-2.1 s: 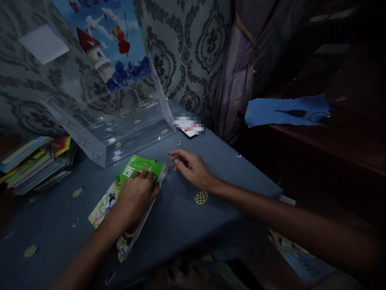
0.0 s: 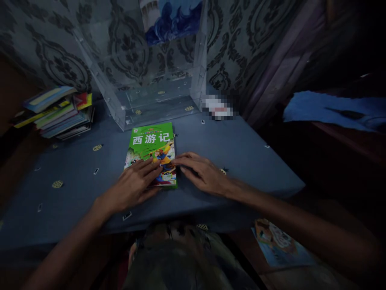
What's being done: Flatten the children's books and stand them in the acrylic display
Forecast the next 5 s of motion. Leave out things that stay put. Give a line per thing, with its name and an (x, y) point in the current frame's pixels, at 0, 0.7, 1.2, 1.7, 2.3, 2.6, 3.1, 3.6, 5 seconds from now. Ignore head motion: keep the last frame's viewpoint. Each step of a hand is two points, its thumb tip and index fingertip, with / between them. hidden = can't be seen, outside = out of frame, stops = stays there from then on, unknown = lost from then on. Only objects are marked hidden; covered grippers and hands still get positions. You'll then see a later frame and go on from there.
left hand: (160, 187)/(165, 170) (154, 179)/(159, 166) (129, 152)/(127, 144) (135, 150)/(137, 147) (135, 141)/(137, 144) (134, 142)/(135, 143) (142, 132)/(144, 128) (157, 130)/(160, 126) (132, 139)/(141, 135)
right hand: (181, 168)/(167, 164) (179, 184)/(166, 181) (172, 163)/(163, 153) (171, 159)/(166, 144) (172, 158)/(166, 147) (175, 153)/(166, 144) (175, 144)/(169, 135) (175, 144)/(169, 134) (160, 146)/(154, 137)

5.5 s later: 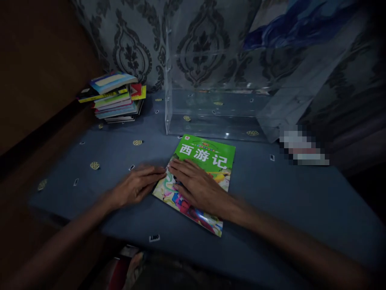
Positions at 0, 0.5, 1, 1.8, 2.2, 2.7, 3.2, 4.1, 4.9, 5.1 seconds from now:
left hand: (157, 183)/(171, 176) (145, 199)/(164, 192) (148, 198)/(164, 194) (161, 195)/(176, 191) (204, 192)/(214, 183) (194, 235)/(212, 229) (187, 206)/(188, 201) (226, 190)/(220, 178) (231, 188)/(222, 187) (233, 187)/(223, 188)
right hand: (174, 184)/(166, 169) (164, 203)/(156, 185) (209, 167)/(202, 153) (225, 247)/(206, 224) (225, 245)/(208, 224) (225, 249)/(209, 234) (240, 183)/(228, 172) (265, 152)/(250, 152) (266, 151)/(251, 153) (270, 151)/(254, 153)

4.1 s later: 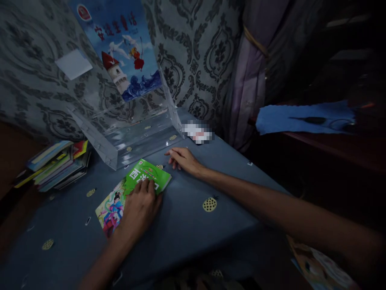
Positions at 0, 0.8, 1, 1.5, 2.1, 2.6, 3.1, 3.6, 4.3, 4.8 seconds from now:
green Journey to the West book: (133, 197) (133, 195) (132, 195) (132, 197) (131, 201) (129, 202) (130, 203) (135, 203) (143, 205) (153, 195)
left hand: (158, 192)/(155, 185) (156, 189)/(154, 191) (155, 188)/(154, 192) (156, 195)/(156, 186) (134, 246)/(138, 216) (130, 244)/(140, 221) (132, 247)/(140, 222) (133, 195)/(134, 182) (122, 180)/(124, 180) (124, 164)/(133, 163)
right hand: (169, 152)/(163, 157) (167, 152)/(162, 157) (167, 151)/(162, 157) (159, 170)/(160, 178) (154, 179)/(149, 172) (152, 194)/(147, 188) (149, 235)/(143, 231) (144, 197)/(142, 181) (150, 178)/(148, 163) unknown

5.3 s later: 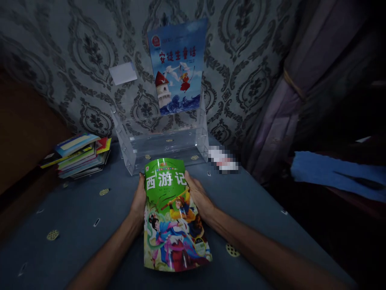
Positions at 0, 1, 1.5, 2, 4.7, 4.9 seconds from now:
green Journey to the West book: (171, 212) (162, 200) (156, 185) (161, 176) (180, 86) (182, 97)
left hand: (145, 172)/(161, 174) (144, 175)/(146, 175) (124, 158)/(140, 158) (142, 164)/(138, 156) (168, 101)/(166, 97) (167, 107)/(164, 106)
right hand: (182, 170)/(175, 179) (179, 182)/(172, 182) (177, 169)/(163, 167) (177, 172)/(174, 155) (197, 88)/(198, 83) (199, 93)/(200, 89)

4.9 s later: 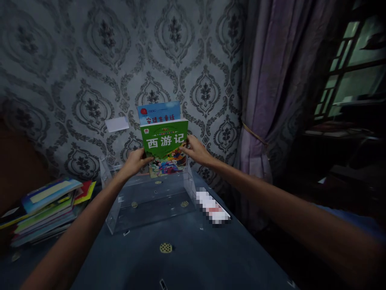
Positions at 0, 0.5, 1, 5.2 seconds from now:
blue little carp book: (51, 194) (51, 194) (51, 194) (26, 214)
left hand: (153, 157)/(150, 155) (147, 152)/(146, 154) (147, 155)/(145, 156) outside/(24, 229)
right hand: (179, 146)/(180, 142) (182, 143)/(181, 142) (184, 147)/(181, 144) (121, 282)/outside

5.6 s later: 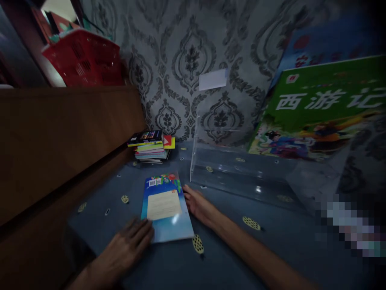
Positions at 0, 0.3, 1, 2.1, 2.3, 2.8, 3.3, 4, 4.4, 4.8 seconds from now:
blue little carp book: (165, 206) (161, 214) (189, 230) (191, 236) (192, 242) (227, 197) (238, 262) (231, 262) stops
left hand: (140, 241)/(156, 228) (148, 208)/(149, 195) (177, 209)/(178, 197) (172, 206)/(167, 194) (185, 225)/(181, 207) (211, 188)/(202, 168) (197, 238)/(224, 241) (209, 211)/(216, 205) (208, 210)/(208, 201) (212, 208)/(210, 200)
right hand: (180, 185)/(178, 190) (176, 209)/(178, 199) (212, 232)/(212, 219) (219, 230)/(212, 218) (222, 231)/(213, 216) (260, 216)/(250, 197) (290, 287)/(264, 265) (243, 229)/(235, 213) (255, 230)/(247, 216) (258, 231)/(247, 218)

